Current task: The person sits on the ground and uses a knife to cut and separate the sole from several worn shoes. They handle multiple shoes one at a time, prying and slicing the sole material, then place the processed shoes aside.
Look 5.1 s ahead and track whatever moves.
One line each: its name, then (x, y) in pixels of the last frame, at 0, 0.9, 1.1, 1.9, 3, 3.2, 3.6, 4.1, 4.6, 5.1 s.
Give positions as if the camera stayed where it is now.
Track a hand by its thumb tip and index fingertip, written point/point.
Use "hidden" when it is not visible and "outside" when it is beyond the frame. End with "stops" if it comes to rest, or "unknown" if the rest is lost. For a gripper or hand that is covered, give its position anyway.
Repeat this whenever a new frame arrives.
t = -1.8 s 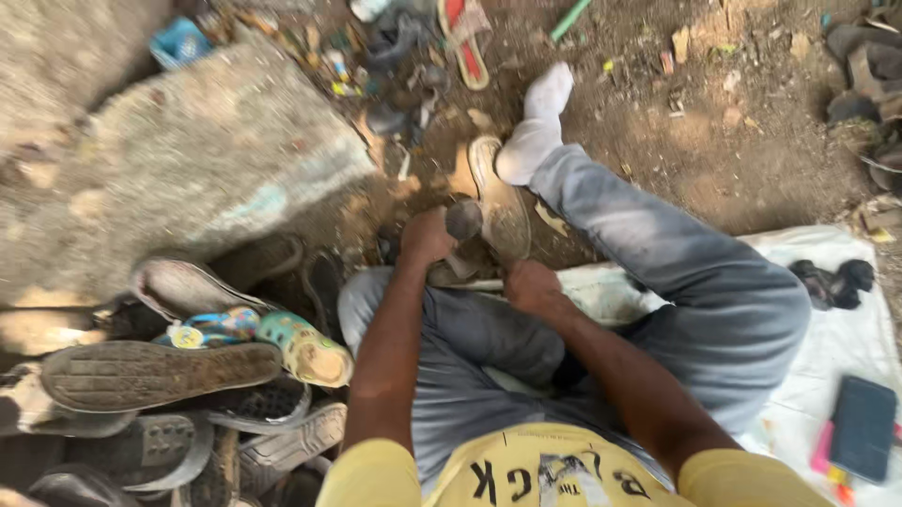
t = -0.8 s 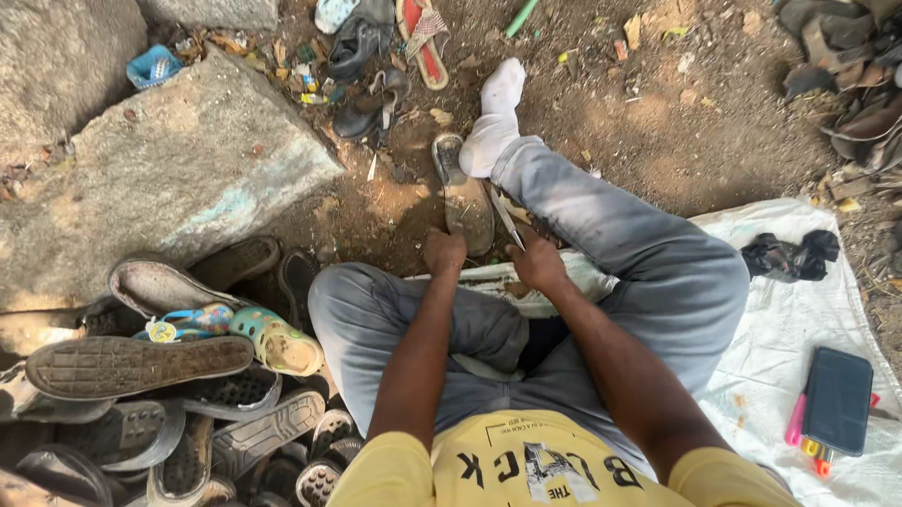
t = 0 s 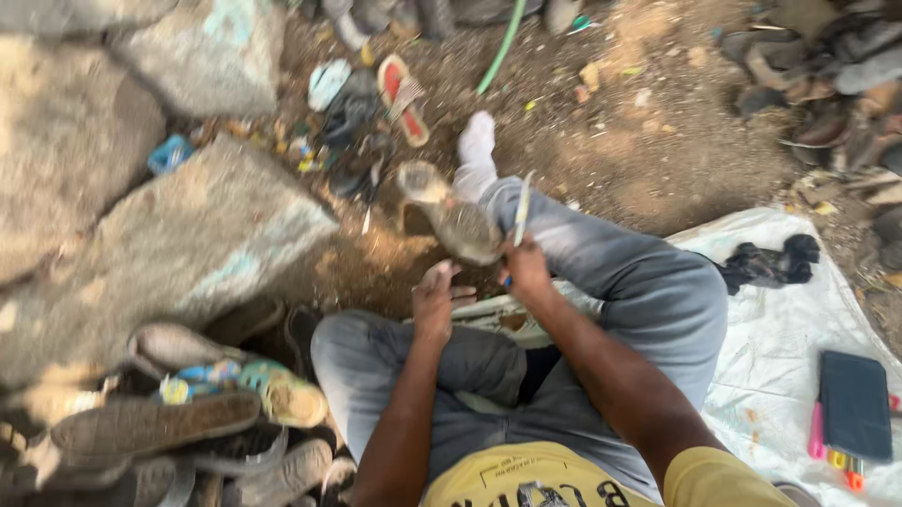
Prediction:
knife with blue handle: (521, 218) (673, 105) (514, 130) (457, 193) (474, 219) (478, 224) (485, 203) (477, 188) (503, 201) (481, 217)
worn tan shoe sole: (450, 213) (648, 63) (436, 142) hidden hidden hidden hidden hidden hidden hidden
tan sole with raised rim: hidden hidden hidden hidden outside outside outside outside (259, 477) (259, 477)
left hand: (442, 270)/(447, 267) (454, 258)/(460, 255) (432, 252)/(445, 249) (108, 357)/(78, 386) outside outside outside outside outside (380, 250)/(366, 239)
right hand: (505, 242)/(508, 239) (631, 130)/(636, 123) (499, 186)/(503, 173) (446, 229)/(451, 217) (458, 233)/(454, 237) (462, 234)/(462, 230) (471, 222)/(472, 211) (467, 226)/(478, 210) (497, 246)/(512, 237) (485, 242)/(499, 238)

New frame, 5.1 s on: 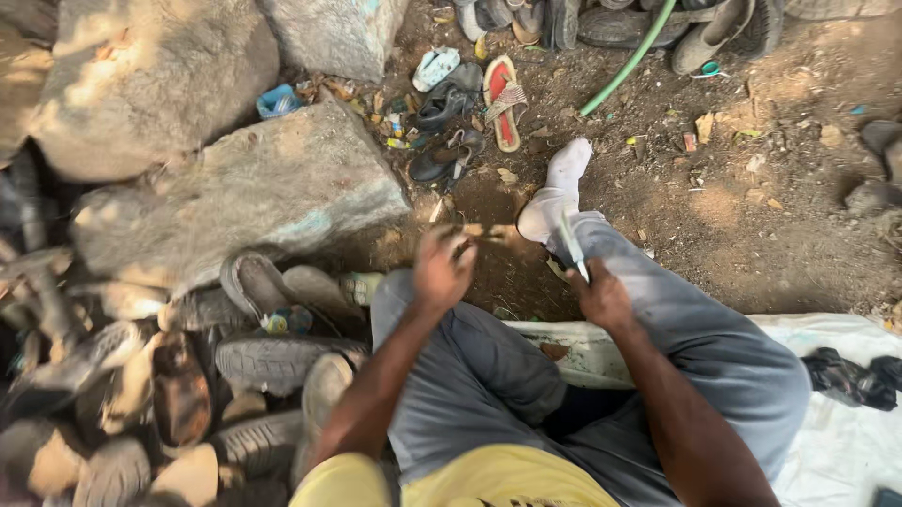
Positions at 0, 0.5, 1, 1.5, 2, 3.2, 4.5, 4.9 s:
knife with blue handle: (574, 246) (526, 170) (507, 247) (510, 250) (509, 245) (541, 176) (526, 199) (520, 197)
small blue and white shoe: (279, 101) (279, 101) (279, 101) (285, 99) (321, 19) (504, 211) (507, 220) (510, 218)
left hand: (465, 253)/(456, 238) (484, 200)/(478, 200) (316, 88)/(322, 100) (279, 104)/(269, 111) (309, 18)/(306, 12) (513, 203)/(503, 181) (510, 213)/(503, 194) (514, 206)/(508, 188)
right hand: (570, 273)/(585, 272) (520, 204)/(523, 200) (514, 265)/(523, 262) (516, 266)/(520, 256) (515, 266)/(522, 254) (523, 214)/(530, 201) (530, 229)/(541, 212) (526, 229)/(534, 208)

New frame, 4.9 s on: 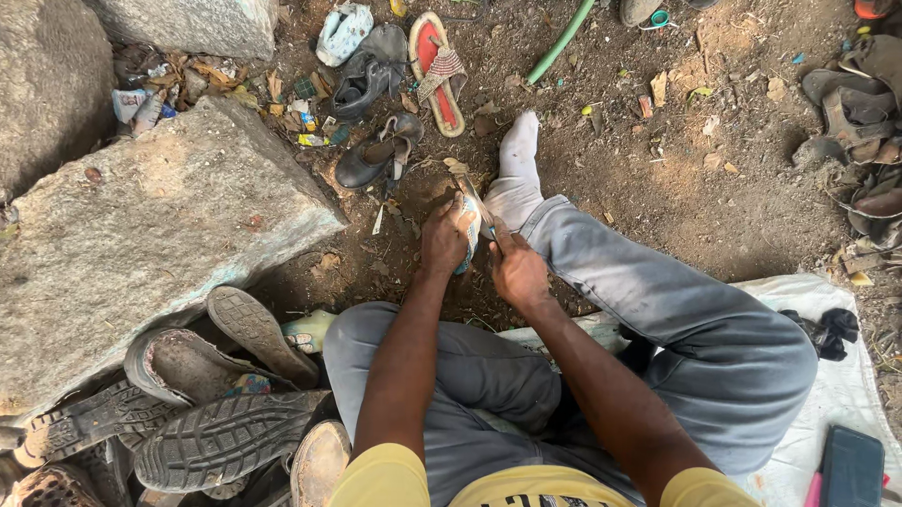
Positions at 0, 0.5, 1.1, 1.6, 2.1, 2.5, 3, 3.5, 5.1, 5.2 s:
knife with blue handle: (479, 208) (491, 227) (495, 174) (520, 185) (517, 194) (525, 239) (611, 317) (476, 305) (564, 195) (558, 183)
small blue and white shoe: (467, 230) (465, 228) (482, 223) (482, 229) (490, 236) (463, 240) (468, 232) (467, 247) (429, 129) (460, 179)
small white sole: hidden hidden hidden hidden hidden (495, 260) (559, 310) (398, 308) hidden hidden
left hand: (468, 215)/(458, 193) (468, 213)/(463, 200) (482, 221)/(483, 207) (472, 217)/(473, 211) (497, 228)/(495, 225) (442, 197)/(443, 203) (438, 193)/(436, 203) (437, 206)/(439, 220) (427, 163)/(417, 150) (453, 202)/(453, 195)
right hand: (493, 245)/(497, 219) (497, 253)/(499, 225) (496, 212)/(499, 213) (498, 225)/(496, 231) (502, 233)/(509, 242) (508, 276)/(517, 284) (591, 337)/(598, 340) (488, 310)/(477, 308) (541, 227)/(544, 222) (529, 223)/(530, 212)

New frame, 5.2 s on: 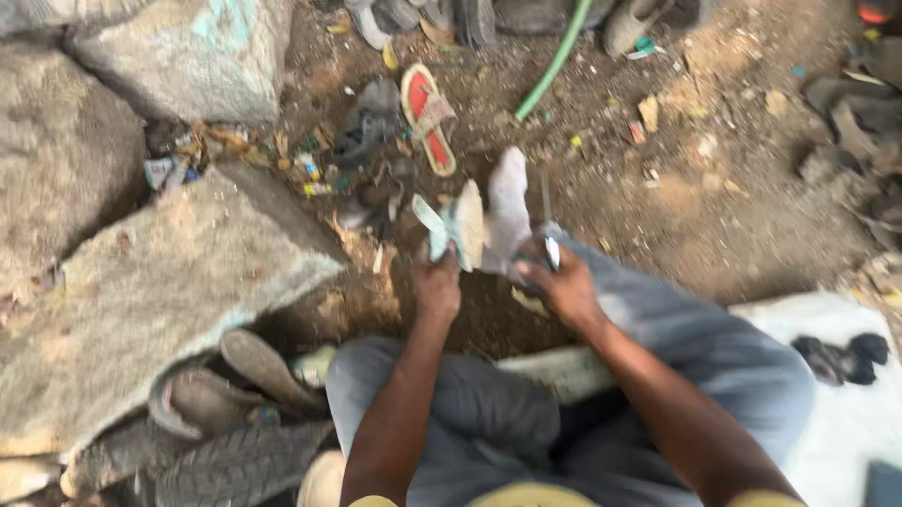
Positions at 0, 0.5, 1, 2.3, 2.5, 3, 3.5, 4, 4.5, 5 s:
knife with blue handle: (548, 225) (500, 261) (506, 252) (518, 299) (515, 281) (549, 332) (506, 249) (509, 248) (519, 204) (581, 153)
small blue and white shoe: (454, 225) (488, 299) (490, 287) (508, 292) (512, 292) (485, 277) (478, 279) (484, 276) (502, 280) (524, 275)
small beige insole: hidden hidden hidden hidden hidden hidden hidden hidden (505, 256) (549, 226)
left hand: (451, 246)/(451, 239) (499, 326)/(489, 273) (501, 298)/(496, 273) (510, 289)/(507, 276) (505, 296)/(512, 282) (474, 270)/(478, 252) (502, 302)/(506, 287) (510, 292)/(508, 295) (490, 282)/(500, 289) (507, 301)/(506, 297)
right hand: (522, 267)/(524, 255) (496, 316)/(499, 278) (500, 304)/(507, 271) (547, 340)/(540, 297) (543, 326)/(539, 287) (572, 363)/(564, 331) (513, 288)/(519, 277) (521, 290)/(532, 297) (528, 246)/(534, 248) (575, 195)/(574, 207)

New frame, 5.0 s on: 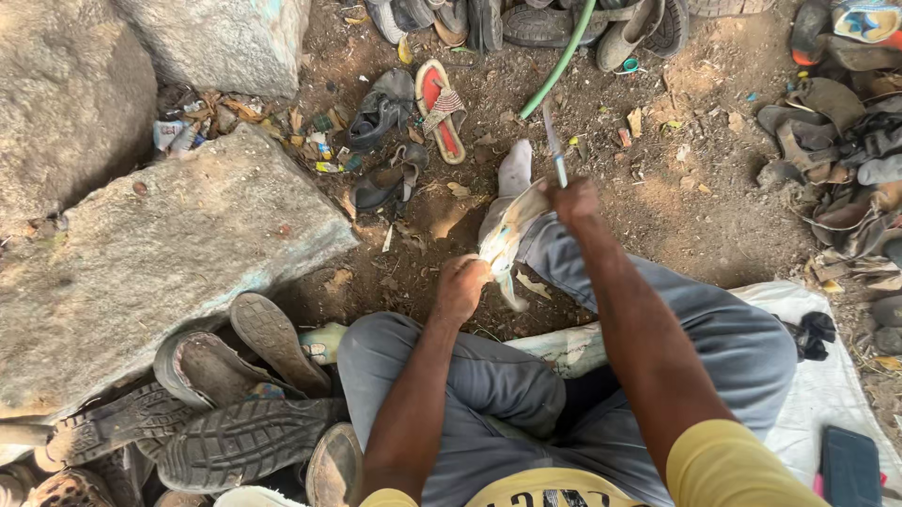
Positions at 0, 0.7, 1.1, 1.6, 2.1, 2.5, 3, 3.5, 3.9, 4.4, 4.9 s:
knife with blue handle: (554, 144) (654, 162) (422, 236) (531, 212) (458, 131) (472, 138) (731, 156) (363, 168) (478, 244) (518, 277) (497, 279)
small blue and white shoe: (503, 251) (434, 216) (443, 225) (492, 243) (571, 210) (638, 181) (726, 144) stops
small beige insole: (524, 210) (591, 177) hidden hidden hidden hidden hidden hidden hidden hidden hidden
red sandal with striped strap: (441, 110) (441, 110) (441, 110) (441, 110) (441, 110) (426, 131) hidden hidden hidden hidden hidden
small black strap shoe: (389, 179) (389, 179) (389, 179) (389, 179) (389, 179) (389, 179) (389, 179) (372, 180) (420, 199) (437, 200) (463, 222)
left hand: (488, 273)/(488, 270) (432, 234)/(438, 232) (429, 242)/(434, 238) (429, 227)/(434, 244) (434, 218)/(441, 227) (433, 220)/(437, 224) (421, 221)/(422, 222) (397, 225)/(391, 223) (426, 212)/(395, 219) (436, 234)/(428, 208) (455, 247)/(448, 220)
right hand: (548, 181)/(546, 193) (624, 187)/(628, 193) (434, 275)/(438, 266) (531, 243)/(534, 233) (462, 165)/(475, 160) (439, 170)/(450, 174) (692, 154)/(692, 147) (409, 173)/(399, 165) (455, 257)/(458, 248) (531, 310)/(527, 312) (511, 308)/(516, 301)

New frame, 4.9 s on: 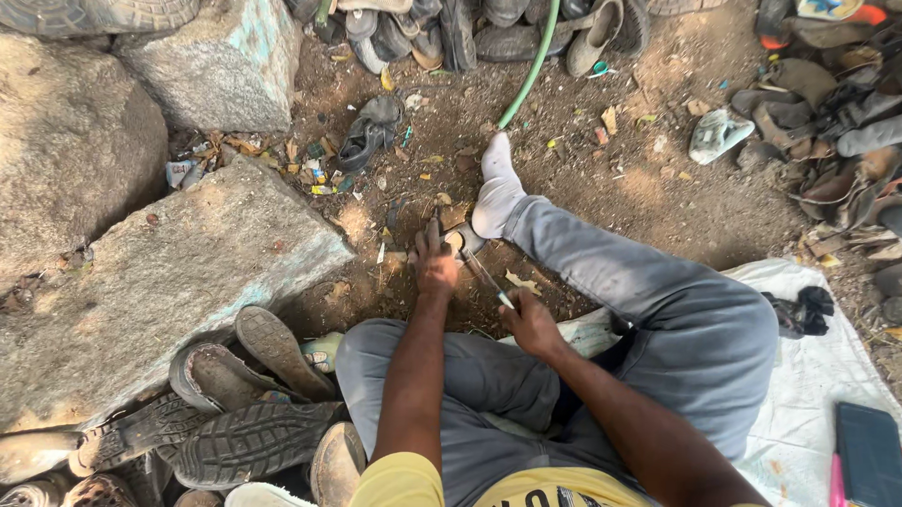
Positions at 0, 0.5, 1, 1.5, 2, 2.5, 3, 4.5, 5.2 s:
knife with blue handle: (488, 282) (468, 264) (462, 255) (467, 261) (466, 263) (459, 276) (447, 282) (477, 302) (489, 294)
left hand: (449, 257)/(441, 232) (450, 267)/(429, 225) (450, 263)/(429, 225) (448, 263)/(449, 248) (444, 258)/(433, 226) (451, 253)/(438, 232) (442, 256)/(428, 230) (466, 284)/(468, 277) (479, 268)/(475, 269)
right hand: (503, 308)/(508, 302) (491, 283)/(492, 275) (484, 272)/(492, 287) (486, 279)/(493, 294) (475, 280)/(479, 274) (467, 285)/(465, 277) (457, 302)/(453, 311) (481, 312)/(480, 312) (490, 300)/(492, 303)

